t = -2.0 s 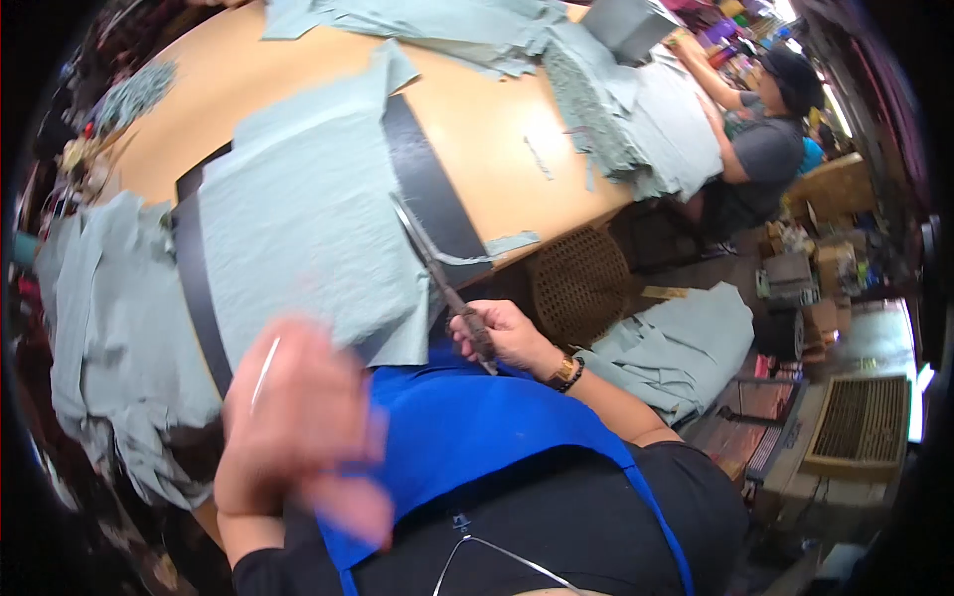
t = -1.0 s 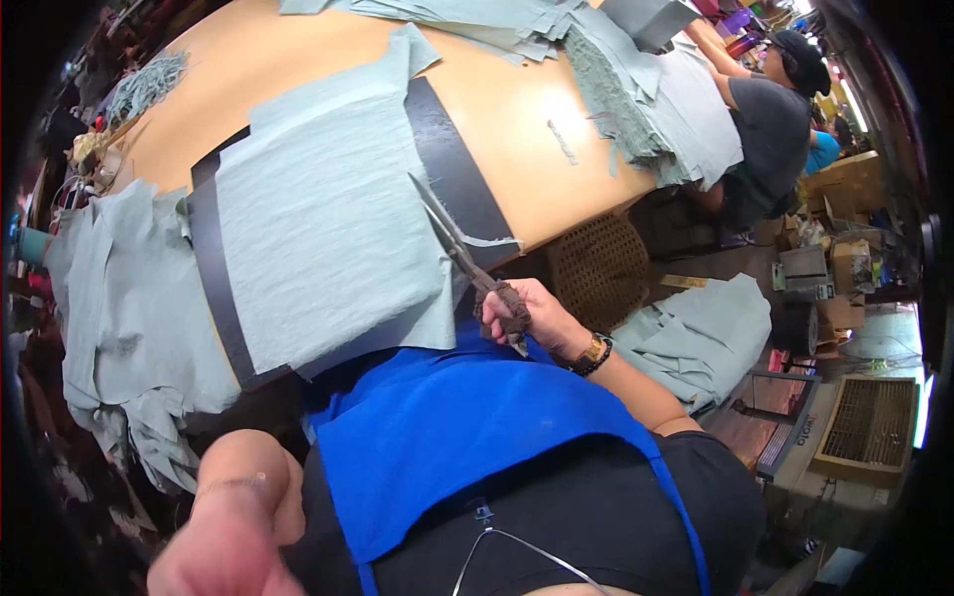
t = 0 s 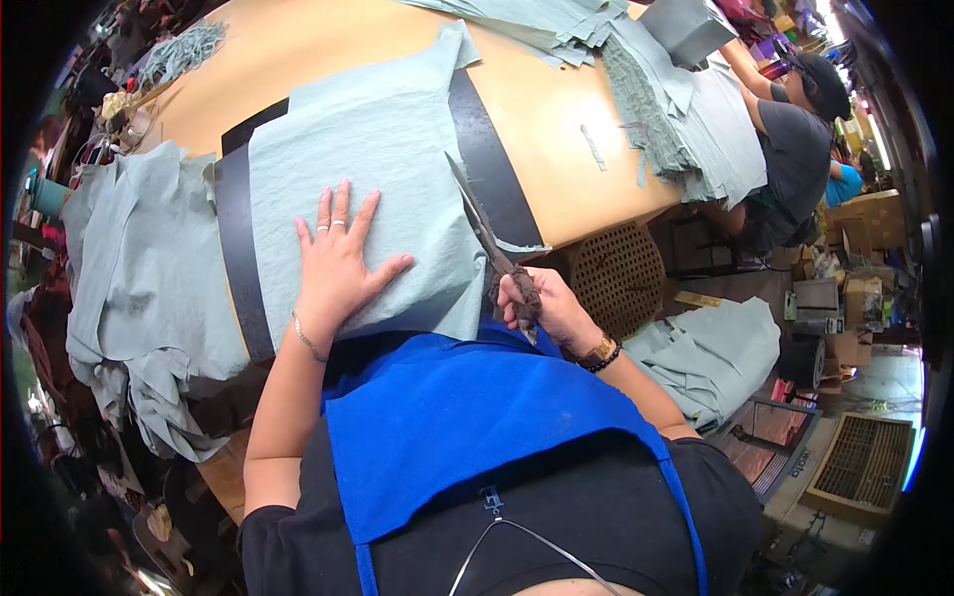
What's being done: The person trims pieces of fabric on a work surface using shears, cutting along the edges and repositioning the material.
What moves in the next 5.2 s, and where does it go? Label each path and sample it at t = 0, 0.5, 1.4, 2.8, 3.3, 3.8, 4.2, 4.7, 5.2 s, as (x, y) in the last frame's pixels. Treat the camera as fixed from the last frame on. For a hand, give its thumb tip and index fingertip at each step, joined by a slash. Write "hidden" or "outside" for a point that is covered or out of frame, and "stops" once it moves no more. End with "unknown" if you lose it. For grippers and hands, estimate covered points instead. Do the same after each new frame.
pale green fabric piece: hidden hidden (373, 200) (364, 208) (389, 202) (379, 201) (378, 210) (377, 221) (376, 232)
right hand: (503, 282)/(503, 300) (507, 276)/(507, 298) (506, 273)/(509, 294) (509, 283)/(505, 296) (508, 287)/(501, 299) (511, 285)/(503, 295) (515, 278)/(511, 295) (523, 277)/(524, 300) (511, 277)/(511, 297)

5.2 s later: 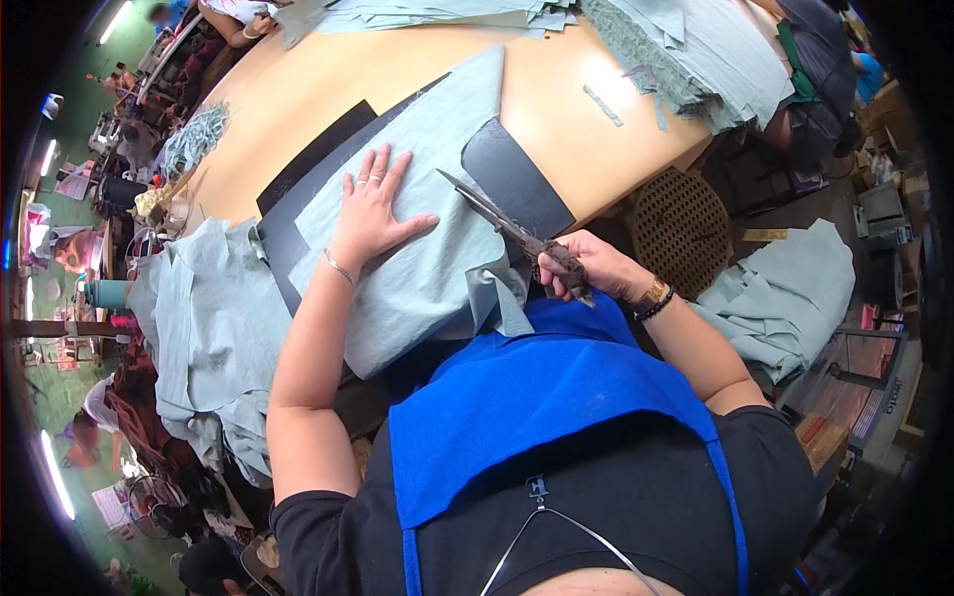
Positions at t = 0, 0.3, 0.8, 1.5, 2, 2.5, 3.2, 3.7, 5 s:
pale green fabric piece: (420, 246) (421, 247) (432, 250) (428, 244) (437, 252) (436, 251) (433, 252) (447, 254) (465, 251)
left hand: (435, 224)/(406, 155) (435, 223)/(401, 158) (446, 227)/(397, 170) (432, 212)/(426, 143) (451, 218)/(416, 157) (432, 200)/(416, 160) (445, 205)/(425, 150) (457, 214)/(428, 160) (463, 210)/(424, 169)

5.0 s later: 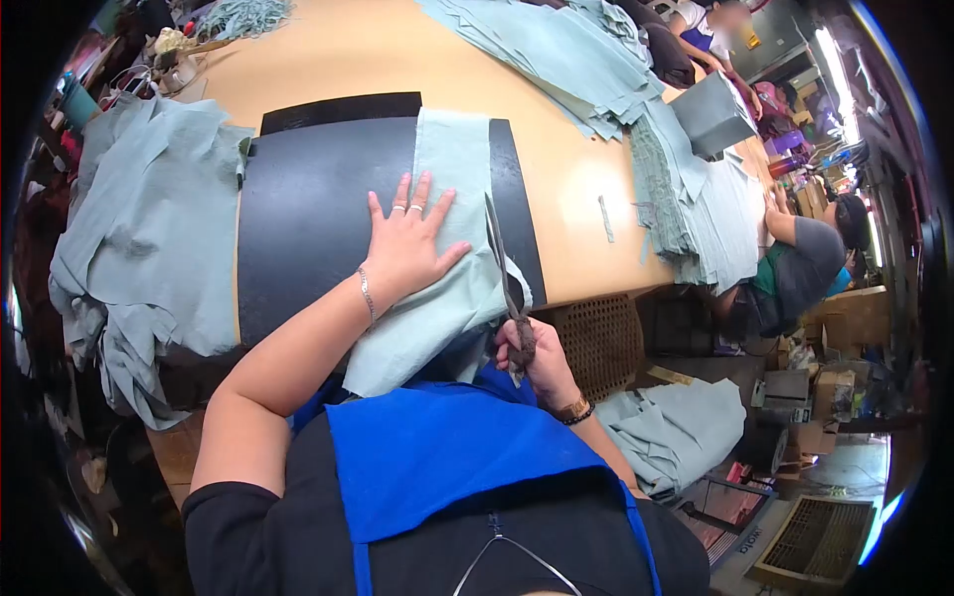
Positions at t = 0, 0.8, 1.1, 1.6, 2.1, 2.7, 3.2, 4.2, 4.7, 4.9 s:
pale green fabric piece: (444, 283) (459, 300) (449, 303) (434, 319) (433, 300) (434, 304) (433, 310) (436, 320) (437, 326) (449, 326)
left hand: (462, 247)/(448, 191) (469, 272)/(454, 212) (467, 253)/(453, 210) (466, 259)/(459, 201) (465, 225)/(448, 171) (463, 260)/(456, 179) (465, 278)/(460, 193) (463, 293)/(471, 216) (471, 281)/(474, 222) (478, 270)/(476, 221)

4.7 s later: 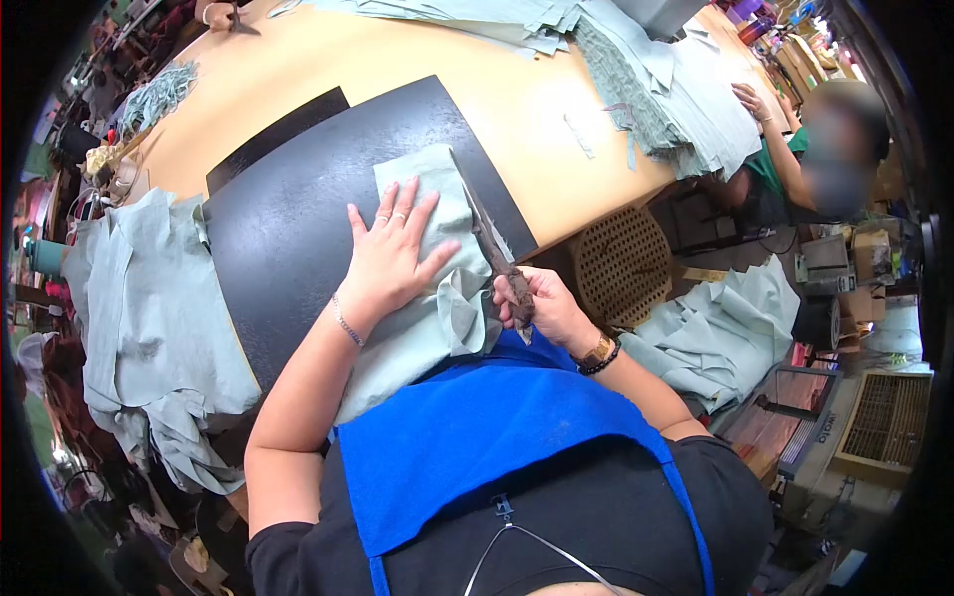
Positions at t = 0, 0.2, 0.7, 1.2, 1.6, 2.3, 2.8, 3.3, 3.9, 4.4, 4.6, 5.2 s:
large metal shears with wrapped handles: (493, 252) (497, 252) (494, 249) (526, 253) (530, 252) (536, 239) (524, 237) (534, 240) (517, 230) (520, 231) (497, 223) (480, 212)
pale green fabric piece: (429, 310) (442, 306) (430, 314) (418, 322) (408, 327) stops
right hand: (502, 280)/(494, 293) (504, 282)/(498, 298) (499, 279)/(489, 287) (553, 269)/(549, 301) (575, 280)/(580, 293) (585, 270)/(594, 276) (568, 270)/(578, 278) (579, 273)/(589, 281) (560, 260)/(565, 268) (561, 257)/(568, 268) (540, 244)/(545, 257) (521, 235)/(525, 246)

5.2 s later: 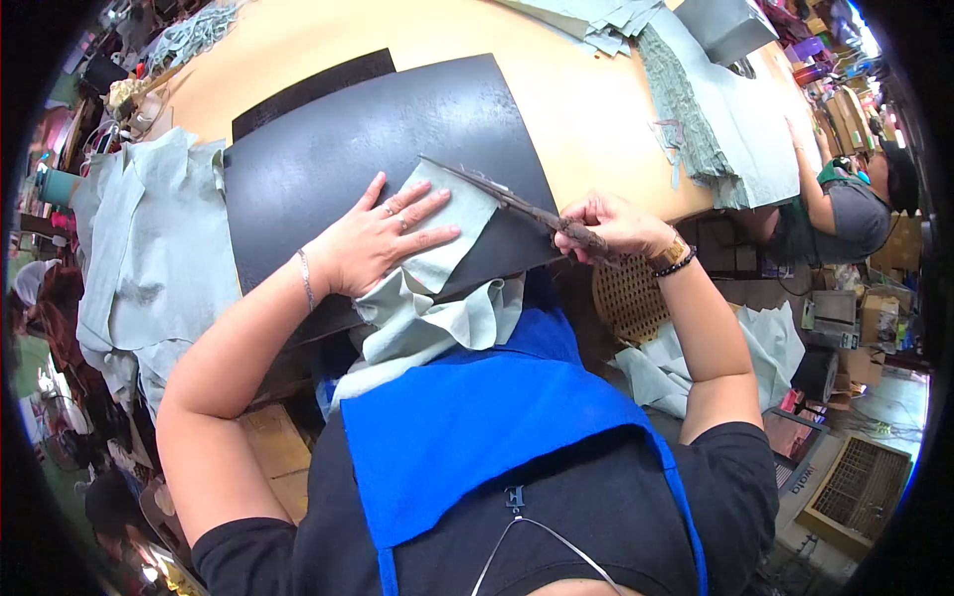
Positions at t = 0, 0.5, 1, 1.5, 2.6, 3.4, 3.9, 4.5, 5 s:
large metal shears with wrapped handles: (523, 207) (520, 203) (600, 171) (630, 162) (674, 155) (599, 137) (639, 197) (587, 320) (581, 319)
pale green fabric piece: (420, 310) (421, 301) (377, 221) (528, 239) (399, 212) (290, 143) (291, 166) (296, 172) (309, 167)
left hand: (407, 267)/(455, 232) (410, 279)/(456, 232) (401, 86)/(420, 58) (437, 307)/(407, 233) (346, 253)/(322, 197) (229, 217)/(220, 168) (499, 195)/(490, 141) (466, 242)/(481, 218) (460, 237)/(435, 162)
right hand: (560, 239)/(561, 250) (548, 232)/(559, 242) (603, 216)/(610, 219) (618, 190)/(623, 178) (569, 586)/(563, 568) (595, 185)/(609, 170) (629, 215)/(621, 217) (614, 364)/(609, 369) (612, 362)/(600, 361)

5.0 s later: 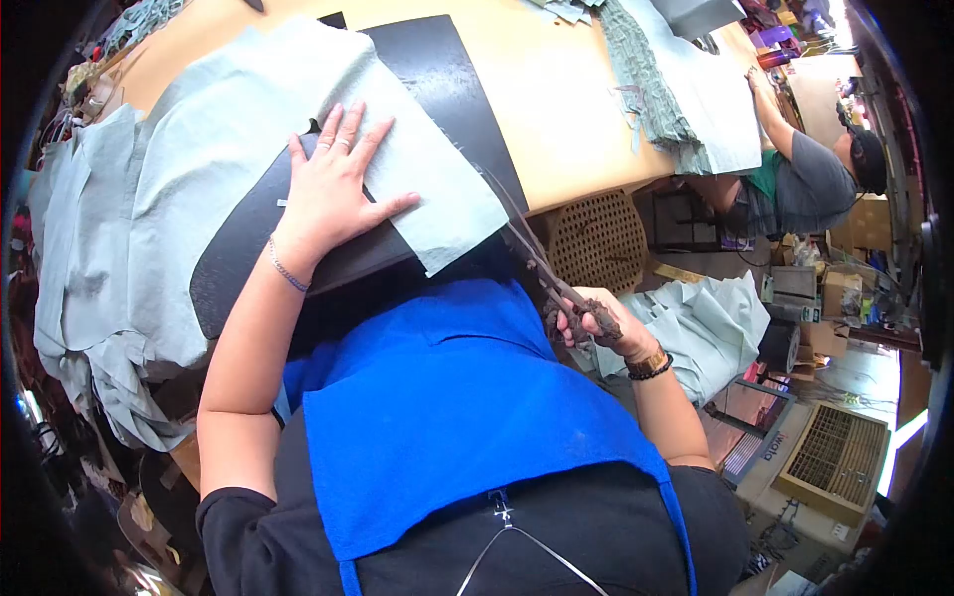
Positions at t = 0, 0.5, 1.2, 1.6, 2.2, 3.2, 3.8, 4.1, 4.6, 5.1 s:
large metal shears with wrapped handles: (547, 274) (546, 267) (552, 267) (546, 259) (541, 252) (546, 227) (543, 219) (551, 224) (544, 219) (534, 213)
pale green fabric piece: (253, 127) hidden hidden (255, 123) hidden (279, 101) (285, 98) (287, 96) (280, 100) (284, 104)
right hand: (582, 323)/(567, 324) (572, 329)/(575, 322) (578, 323)/(582, 322) (571, 316)/(578, 316) (565, 306)/(569, 307) (552, 283)/(549, 292) (542, 270)/(541, 280) (552, 274)/(548, 287) (544, 267)/(542, 277) (537, 260)/(534, 271)

